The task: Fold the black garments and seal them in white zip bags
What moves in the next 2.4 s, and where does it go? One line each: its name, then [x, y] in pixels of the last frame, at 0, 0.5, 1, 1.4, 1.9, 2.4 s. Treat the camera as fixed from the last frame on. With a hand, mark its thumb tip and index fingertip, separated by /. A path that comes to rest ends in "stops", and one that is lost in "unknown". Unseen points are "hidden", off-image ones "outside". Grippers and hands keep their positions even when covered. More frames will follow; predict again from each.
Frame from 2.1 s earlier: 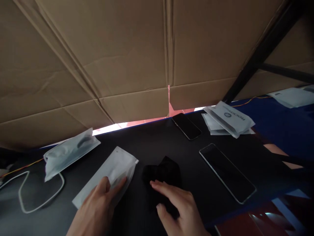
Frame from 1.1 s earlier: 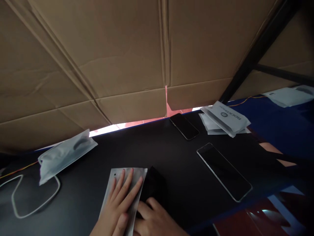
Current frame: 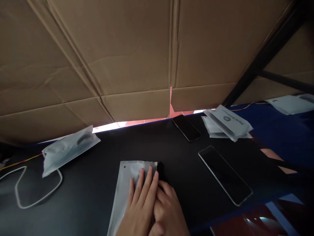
white translucent zip bag: [132, 200] [126, 200] [138, 200] [141, 201] [148, 204] [144, 202]
black garment: [160, 174] [150, 195] [148, 197] [151, 197] [149, 206] [145, 204]
left hand: [158, 220]/[155, 177] [138, 199]/[140, 174] [147, 200]/[147, 175] [149, 195]/[151, 169] [154, 166]/[156, 172] [145, 157]/[146, 163]
right hand: [141, 206]/[139, 198] [154, 207]/[146, 193] [160, 216]/[146, 197] [162, 201]/[159, 209] [159, 170]/[160, 180] [156, 189]/[158, 200]

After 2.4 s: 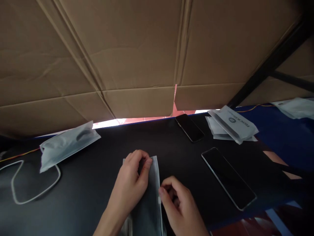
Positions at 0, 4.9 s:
white translucent zip bag: [145, 205] [149, 192]
black garment: [146, 206] [152, 190]
left hand: [147, 157]/[147, 163] [152, 205]/[149, 179]
right hand: [158, 191]/[159, 202] [165, 205]/[155, 179]

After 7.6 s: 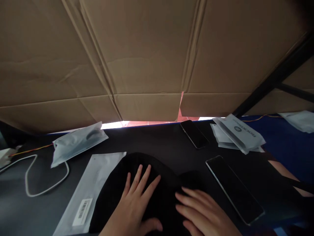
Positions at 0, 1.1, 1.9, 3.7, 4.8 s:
black garment: [157, 200] [162, 198] [162, 193] [154, 199] [166, 187]
left hand: [156, 218]/[159, 177] [144, 228]/[151, 169] [149, 217]/[151, 166] [133, 191]/[144, 173] [162, 183]/[168, 161]

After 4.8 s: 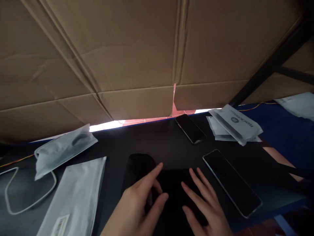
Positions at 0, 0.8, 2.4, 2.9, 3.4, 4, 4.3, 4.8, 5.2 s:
white translucent zip bag: [76, 200] [76, 200] hidden [124, 199] [119, 182] [128, 173] [121, 171] [123, 176] [123, 189]
black garment: [159, 193] [147, 194] [161, 196] [159, 192] [153, 198] [154, 193] [157, 191] [159, 191] [155, 194]
left hand: [155, 190]/[160, 164] [125, 188]/[119, 173] unknown
right hand: [188, 203]/[181, 183] [197, 200]/[190, 184] outside/[138, 227] [154, 218]/[155, 224] outside/[149, 206] [154, 214]/[143, 211] [154, 203]/[146, 192] [151, 197]/[141, 194] [136, 226]/[136, 225]

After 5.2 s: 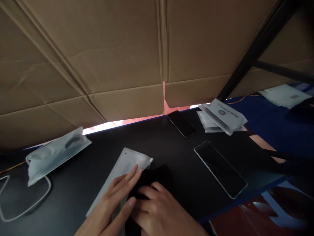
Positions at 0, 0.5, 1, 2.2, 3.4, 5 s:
white translucent zip bag: [119, 184] [115, 195] [120, 198] [131, 198] [136, 204] [63, 199]
black garment: [151, 187] [151, 188] hidden [141, 198] [139, 207] [67, 199]
left hand: [131, 197]/[139, 172] [128, 204]/[138, 173] [135, 204]/[145, 171] [130, 187]/[135, 163] [149, 161]/[150, 173] [144, 198]/[146, 173]
right hand: [133, 216]/[133, 216] [115, 216]/[115, 200] unknown

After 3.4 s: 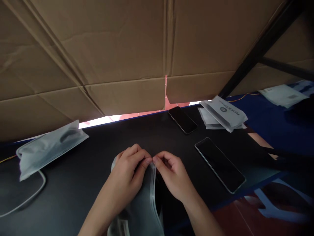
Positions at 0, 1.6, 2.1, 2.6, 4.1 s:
white translucent zip bag: [138, 200] [58, 196] [58, 196] [113, 185] [153, 193]
black garment: [141, 203] [63, 196] [63, 196] [117, 189] [156, 193]
left hand: [150, 157]/[152, 169] [144, 194]/[146, 168] unknown
right hand: [152, 157]/[152, 165] [166, 190]/[159, 169] [165, 191]/[159, 169] [165, 191]/[159, 170] [176, 191]/[171, 189]

